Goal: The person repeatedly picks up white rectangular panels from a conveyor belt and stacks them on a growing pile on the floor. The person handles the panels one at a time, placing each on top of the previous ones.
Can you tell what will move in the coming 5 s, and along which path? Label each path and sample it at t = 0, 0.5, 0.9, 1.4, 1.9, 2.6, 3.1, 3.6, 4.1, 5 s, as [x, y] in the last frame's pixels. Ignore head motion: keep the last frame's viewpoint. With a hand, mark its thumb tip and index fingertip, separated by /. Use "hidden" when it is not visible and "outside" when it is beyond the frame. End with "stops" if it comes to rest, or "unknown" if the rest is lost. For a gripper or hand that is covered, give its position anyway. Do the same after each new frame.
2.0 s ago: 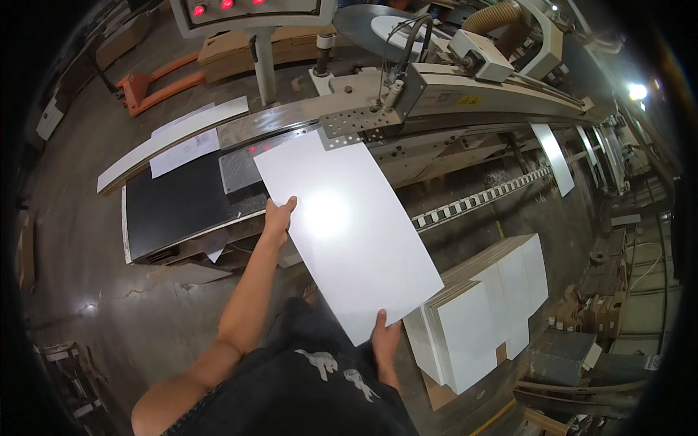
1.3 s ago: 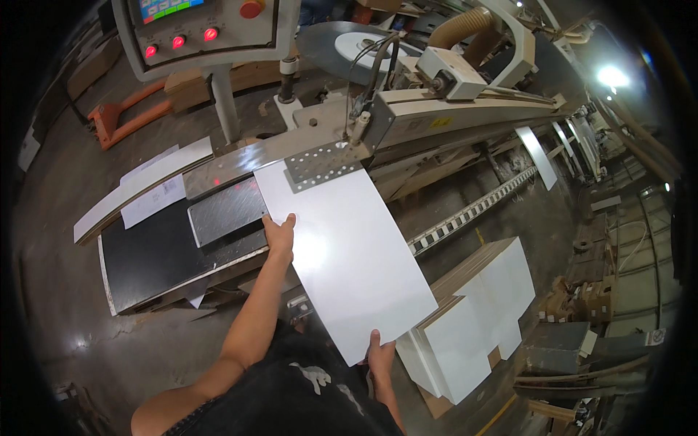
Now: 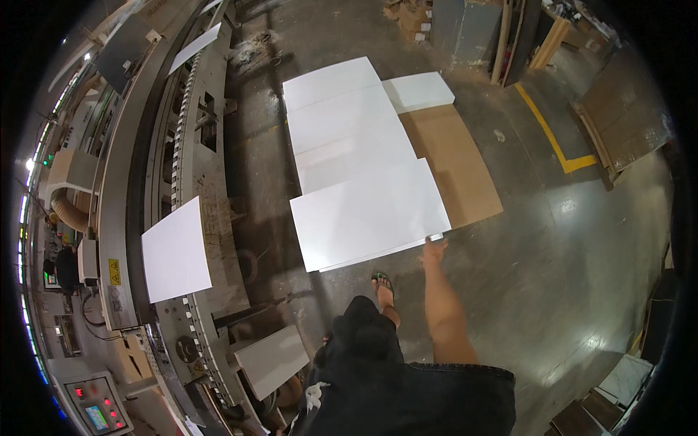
white rectangular panel: [369, 216] [367, 222] [367, 244] [340, 269] [268, 313] [237, 365] [223, 357] [218, 331] [208, 306] [155, 127]
left hand: [273, 386]/[277, 384] [292, 383]/[295, 384] [336, 278]/[338, 285] [341, 301]/[333, 300] [281, 379]/[290, 379] [238, 407]/[237, 411] [221, 396]/[222, 400] [209, 370]/[210, 374] [196, 340]/[199, 348] [176, 292]/[182, 295]
right hand: [429, 237]/[448, 239] [431, 255]/[440, 264] [440, 291]/[433, 291] [381, 245]/[382, 241] [318, 275]/[317, 268] [292, 381]/[296, 371] [270, 398]/[278, 390] [252, 370]/[261, 362] [239, 327]/[256, 318] [387, 326]/[398, 328]

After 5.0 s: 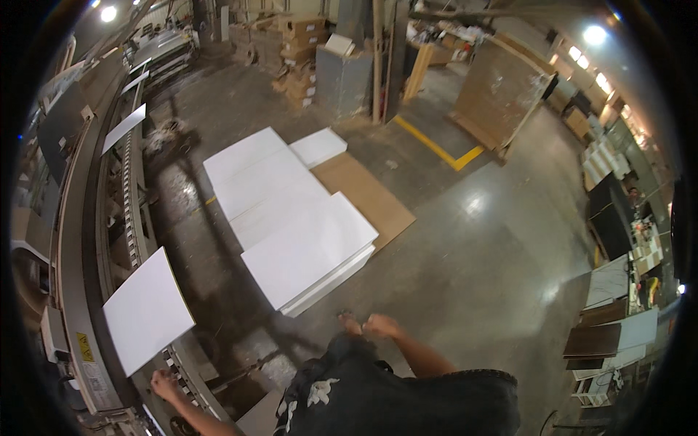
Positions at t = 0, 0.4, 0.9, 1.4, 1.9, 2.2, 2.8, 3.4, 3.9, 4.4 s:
white rectangular panel: [310, 249] [306, 256] [304, 260] [320, 280] [313, 297] [273, 345] [252, 429] [222, 434] [207, 420] [177, 382]
left hand: [154, 370]/[161, 373] [274, 408]/[272, 415] [313, 428]/[310, 424] [299, 329]/[306, 333] [307, 319]/[305, 323] [294, 385]/[297, 387] outside outside outside [194, 419]/[202, 430]
right hand: [363, 330]/[373, 330] [364, 247]/[374, 244] [364, 255]/[373, 259] [391, 288]/[383, 297] [375, 266]/[375, 272] [340, 290]/[341, 293] [302, 379]/[300, 371] [291, 431]/[294, 425] [268, 412]/[274, 407] [239, 380]/[255, 367]

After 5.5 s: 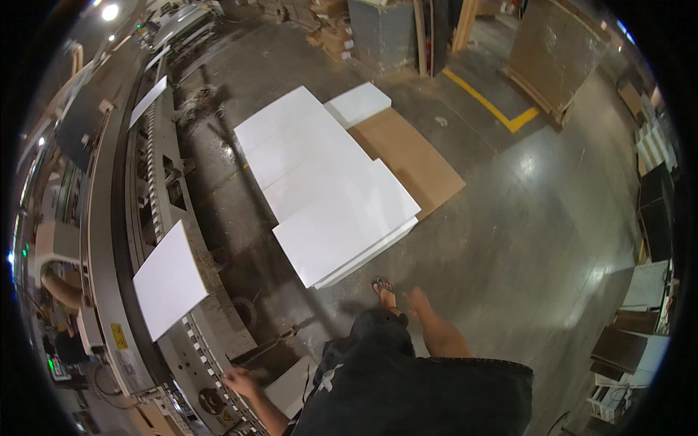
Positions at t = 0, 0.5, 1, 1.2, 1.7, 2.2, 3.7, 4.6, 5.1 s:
white rectangular panel: [347, 222] [349, 222] [353, 240] [354, 253] [352, 266] [278, 346] [233, 372] [202, 305] [124, 196]
left hand: [231, 368]/[233, 371] [321, 411]/[323, 413] [310, 350]/[309, 353] [328, 300]/[333, 303] [344, 290]/[341, 291] [306, 391]/[307, 391] [235, 405]/[242, 410] [197, 354]/[205, 350] [231, 365]/[233, 364]
right hand: [405, 295]/[413, 291] [412, 215]/[420, 214] [421, 263]/[426, 265] [431, 274]/[435, 272] [425, 248]/[429, 254] [354, 280]/[354, 281] [274, 374]/[276, 362] [319, 348]/[318, 347] [423, 301]/[427, 296]

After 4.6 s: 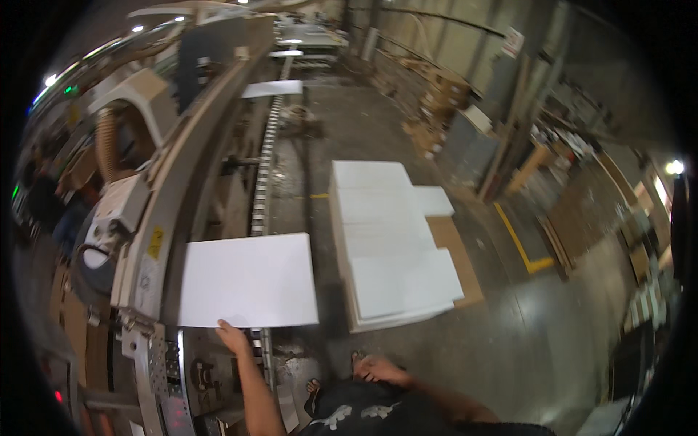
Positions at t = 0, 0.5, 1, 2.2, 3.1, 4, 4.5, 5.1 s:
white rectangular panel: [249, 281] [285, 81] stops
white rectangular panel: [406, 283] [406, 283] [404, 287] [374, 302] [252, 402] [251, 352] [238, 281] [238, 281]
left hand: [221, 320]/[226, 321] [283, 347]/[280, 347] [319, 426]/[304, 427] [378, 330]/[365, 327] outside [228, 385]/[217, 397] [217, 372]/[203, 371] outside
right hand: [364, 368]/[360, 368] [435, 370]/[438, 368] [446, 305]/[452, 306] [438, 340]/[433, 334] [334, 416]/[329, 407] [314, 372]/[312, 363] [391, 350]/[392, 349] [440, 304]/[433, 312]

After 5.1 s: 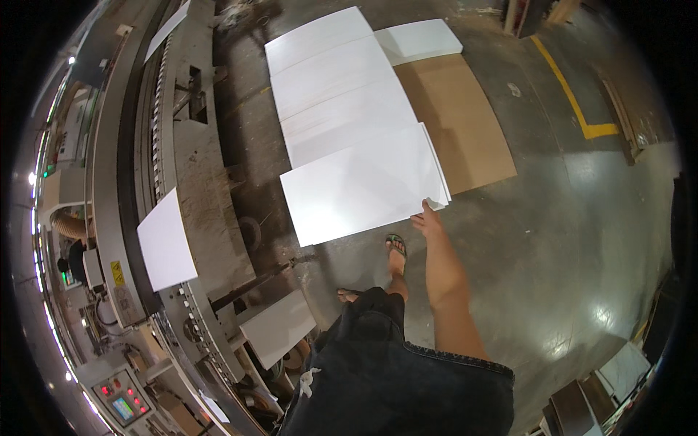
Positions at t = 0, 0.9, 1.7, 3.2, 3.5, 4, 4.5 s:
white rectangular panel: [364, 185] [350, 234] [253, 316] [219, 308] [208, 290] [134, 166] [134, 166]
left hand: [302, 376]/[297, 374] [339, 251]/[339, 247] [271, 356]/[273, 349] [207, 351]/[210, 350] [199, 330]/[204, 330] [211, 351]/[211, 346] [286, 368]/[290, 368]
right hand: [425, 202]/[419, 211] [424, 265]/[413, 271] [317, 276]/[331, 279] [244, 335]/[253, 326] [228, 317]/[242, 305] [338, 274]/[349, 271] [434, 205]/[452, 202]

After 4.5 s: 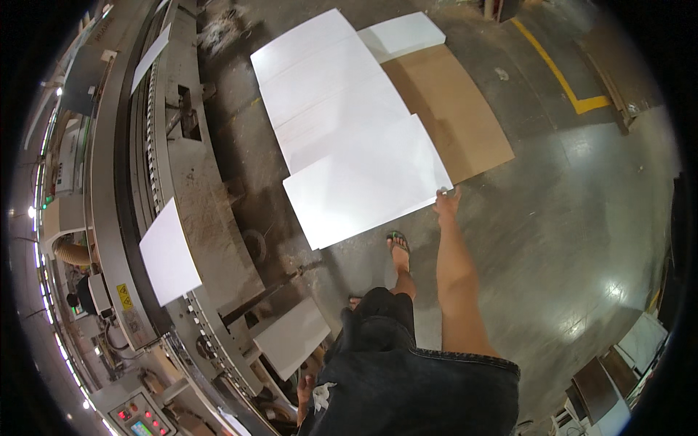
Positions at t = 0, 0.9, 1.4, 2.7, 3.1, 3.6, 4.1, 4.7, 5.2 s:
white rectangular panel: [368, 183] [357, 213] [324, 238] [230, 364] [220, 349] [212, 318] [187, 297] stops
white rectangular panel: hidden hidden hidden hidden hidden hidden [366, 174] [368, 182] [361, 190]
left hand: [307, 374]/[312, 373] [346, 236]/[344, 236] [317, 270]/[310, 265] [250, 384]/[254, 382] [236, 372]/[240, 372] [225, 336]/[230, 335] [231, 359]/[232, 356] [312, 382]/[313, 381] [318, 396]/[319, 396]
right hand: [439, 192]/[456, 187] [428, 261]/[427, 258] [405, 251]/[401, 251] [282, 371]/[287, 362] [265, 349]/[272, 343] [252, 321]/[262, 315] [431, 270]/[436, 270] [439, 196]/[457, 194] [433, 211]/[437, 216]

